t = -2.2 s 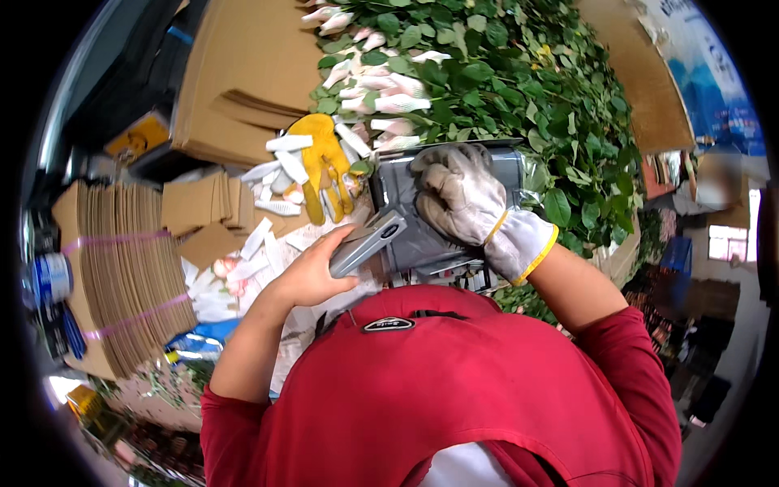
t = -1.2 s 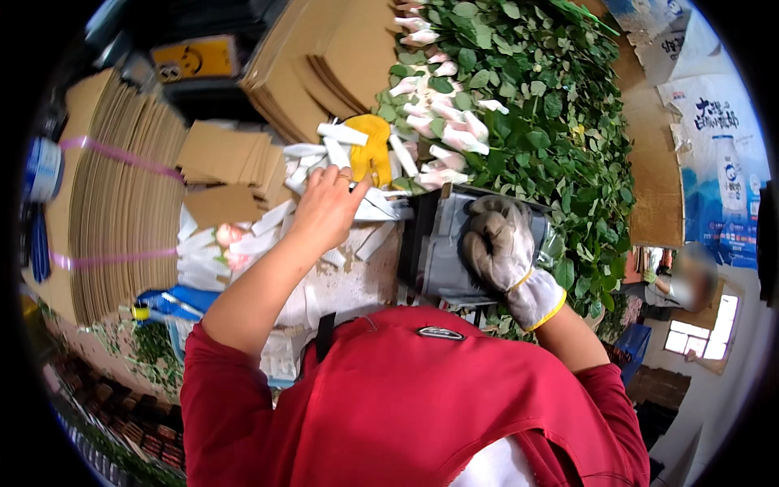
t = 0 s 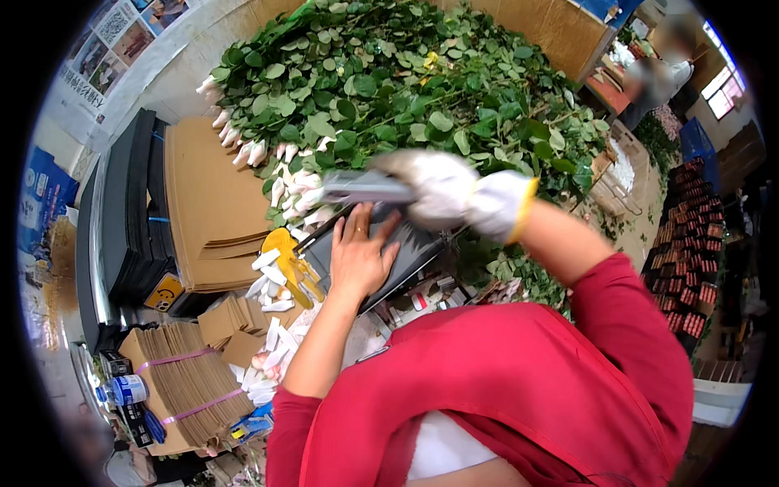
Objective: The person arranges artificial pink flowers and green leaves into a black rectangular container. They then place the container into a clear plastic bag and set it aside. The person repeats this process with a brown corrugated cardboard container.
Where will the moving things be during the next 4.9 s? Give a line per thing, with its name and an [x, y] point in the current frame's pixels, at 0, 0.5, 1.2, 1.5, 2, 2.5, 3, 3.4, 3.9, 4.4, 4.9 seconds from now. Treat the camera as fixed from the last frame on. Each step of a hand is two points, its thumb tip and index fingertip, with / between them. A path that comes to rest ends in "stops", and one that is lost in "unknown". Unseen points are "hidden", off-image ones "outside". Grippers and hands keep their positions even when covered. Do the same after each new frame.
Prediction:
gray plier stapler: [369, 189] [441, 221] [413, 304] [355, 332] [333, 345] [309, 359] stops
black-wrapped rose bouquet: [402, 243] [392, 235] [385, 230] [385, 230] [385, 230] [385, 230] [385, 230] [391, 248] [384, 239] stops
left hand: [392, 242]/[385, 214] [380, 242]/[389, 217] [349, 333]/[320, 325] [341, 416]/[323, 412] [329, 382]/[317, 379] [304, 402]/[309, 397] [404, 310]/[413, 290] [398, 194]/[398, 190] [296, 300]/[296, 299] [318, 404]/[304, 398] [303, 395]/[309, 384]
right hand: [413, 206]/[376, 172] [479, 216]/[457, 205] [439, 319]/[413, 304] [365, 351]/[376, 337] [273, 408]/[272, 399] [346, 387]/[357, 384] [445, 299]/[441, 297] [443, 245]/[461, 258] [448, 274]/[459, 269] [272, 415]/[276, 402] [324, 393]/[336, 384]

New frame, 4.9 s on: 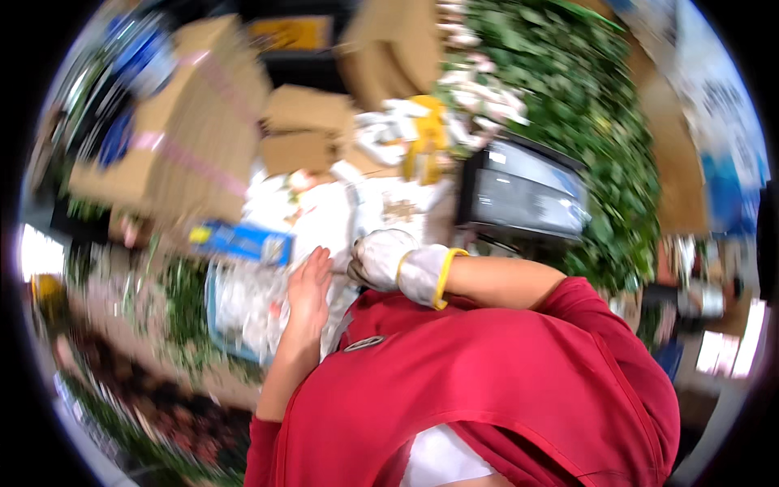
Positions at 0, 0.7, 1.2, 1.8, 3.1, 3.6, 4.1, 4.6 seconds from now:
black-wrapped rose bouquet: [542, 195] [519, 195] [531, 180] [644, 245] [535, 442] [538, 444] [504, 485] outside
left hand: [315, 250]/[323, 244] [459, 154]/[451, 133] [432, 135]/[433, 134] [661, 232]/[684, 208] [578, 303]/[577, 296] [578, 258]/[576, 253] [573, 304]/[570, 292] outside
right hand: [356, 265]/[370, 266] [545, 244]/[530, 216] [518, 183]/[531, 158] [635, 286]/[626, 270] [553, 463]/[550, 457] [541, 466]/[537, 462] [518, 475]/[514, 472] [478, 476]/[476, 471]

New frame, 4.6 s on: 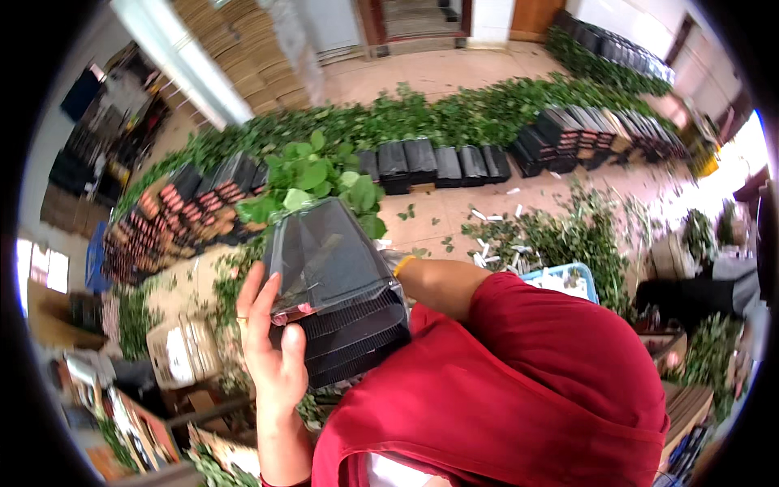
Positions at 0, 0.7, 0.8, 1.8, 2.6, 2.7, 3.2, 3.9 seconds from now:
black-wrapped rose bouquet: [329, 262] [466, 101] [458, 106] [415, 145] hidden hidden hidden hidden
left hand: [301, 328]/[268, 265] [459, 163]/[467, 145] [455, 158]/[458, 142] [440, 359]/[438, 361] outside [565, 482]/outside outside outside
right hand: [328, 265]/[327, 260] [478, 106]/[480, 108] [473, 112]/[476, 114] [422, 191]/[422, 193] [367, 448]/[373, 451] [382, 479]/[387, 475] outside unknown

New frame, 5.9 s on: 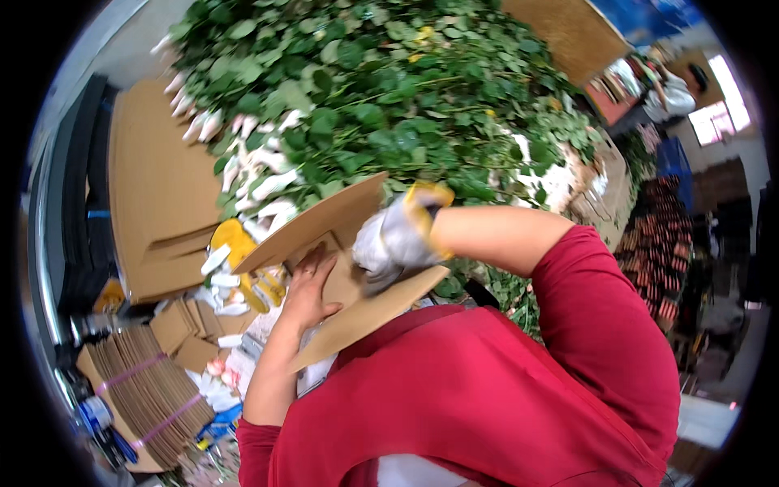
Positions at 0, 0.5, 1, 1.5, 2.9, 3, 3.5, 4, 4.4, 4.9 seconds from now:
long brown corrugated cardboard sheet: [341, 274] [347, 273] [365, 279] [364, 277] [346, 267] stops
pink rose with leafy stem: hidden hidden hidden [331, 30] [375, 277] [374, 276] [367, 291] hidden hidden hidden
pink rose with leafy stem: hidden hidden hidden hidden [352, 38] outside [373, 261] hidden hidden hidden
pink rose with leafy stem: hidden hidden hidden hidden hidden hidden hidden [400, 115] [368, 256] hidden
pink rose with leafy stem: hidden hidden hidden hidden hidden hidden hidden hidden [362, 163] [383, 215]
left hand: [339, 307]/[334, 257] [336, 312]/[336, 277] [346, 311]/[345, 288] [342, 307]/[344, 291] [344, 314]/[340, 296] [342, 314]/[341, 298] [342, 319]/[345, 302] [346, 316]/[337, 287] [335, 313]/[331, 289] [334, 303]/[327, 273]
right hand: [375, 277]/[376, 269] [456, 216]/[449, 188] [412, 137]/[383, 114] [379, 12]/[362, 7] [415, 35]/[398, 22] [458, 13]/outside [430, 191]/[422, 178] [475, 115]/[449, 103] [402, 165]/[392, 156] [451, 182]/[435, 168]

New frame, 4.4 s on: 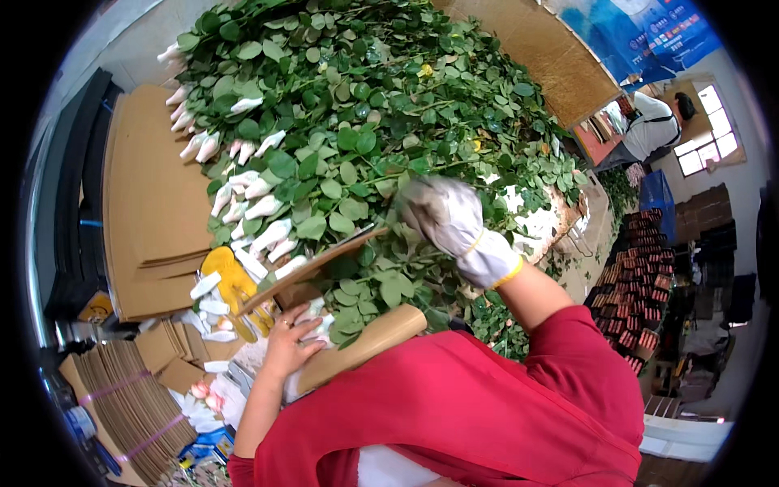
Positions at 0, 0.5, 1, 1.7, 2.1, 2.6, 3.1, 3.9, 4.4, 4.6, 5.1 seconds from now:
pink rose with leafy stem: [365, 205] [382, 261] [360, 288] hidden hidden hidden hidden hidden hidden hidden hidden
pink rose with leafy stem: hidden hidden [341, 194] [330, 124] [319, 54] hidden hidden hidden hidden hidden hidden
white foam net sleeve: hidden hidden hidden hidden hidden hidden hidden [279, 345] [252, 362] stops
white foam net sleeve: hidden hidden hidden hidden hidden hidden hidden [320, 305] [284, 327] stops
left hand: [322, 345]/[320, 321] [322, 335]/[317, 305] [317, 324]/[316, 302] [308, 314]/[311, 288] [314, 309]/[307, 277] [314, 307]/[303, 273] [325, 309]/[318, 277] [282, 304]/[286, 305] [325, 343]/[321, 333] [332, 340]/[330, 334] [309, 354]/[287, 338]
right hand: [404, 211]/[395, 201] [450, 234]/[437, 220] [404, 171]/[395, 153] [399, 102]/[392, 87] [389, 37]/[388, 33] [423, 238]/[403, 226] [365, 302]/[339, 279] [370, 311]/[347, 303] [352, 311]/[329, 300] [355, 309]/[336, 296] [356, 312]/[329, 303]

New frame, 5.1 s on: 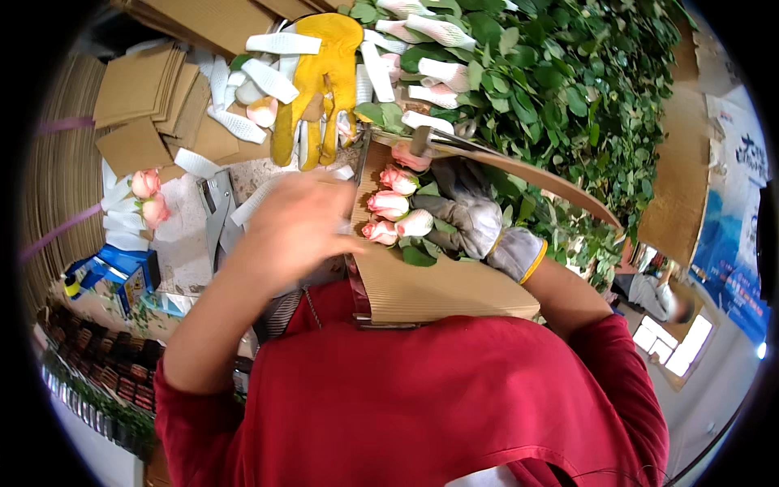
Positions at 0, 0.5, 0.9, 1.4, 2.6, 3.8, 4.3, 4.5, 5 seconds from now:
white foam net sleeve: [415, 224] [415, 224] [382, 229] hidden [257, 193] [257, 193] [257, 193] [257, 193] hidden
left hand: [350, 241]/[330, 199] [349, 223]/[333, 205] [342, 234]/[346, 216] [392, 199]/[414, 164] [384, 201]/[402, 164] [382, 221]/[390, 183] [381, 227]/[393, 187] [381, 232]/[390, 191] [369, 211]/[382, 173]
right hand: [433, 228]/[415, 195] [425, 226]/[408, 195] [430, 228]/[411, 193] [449, 243]/[433, 213] [443, 182]/[439, 165] [433, 188]/[429, 181] [425, 179]/[428, 156] [413, 180]/[406, 154] [437, 199]/[439, 183]

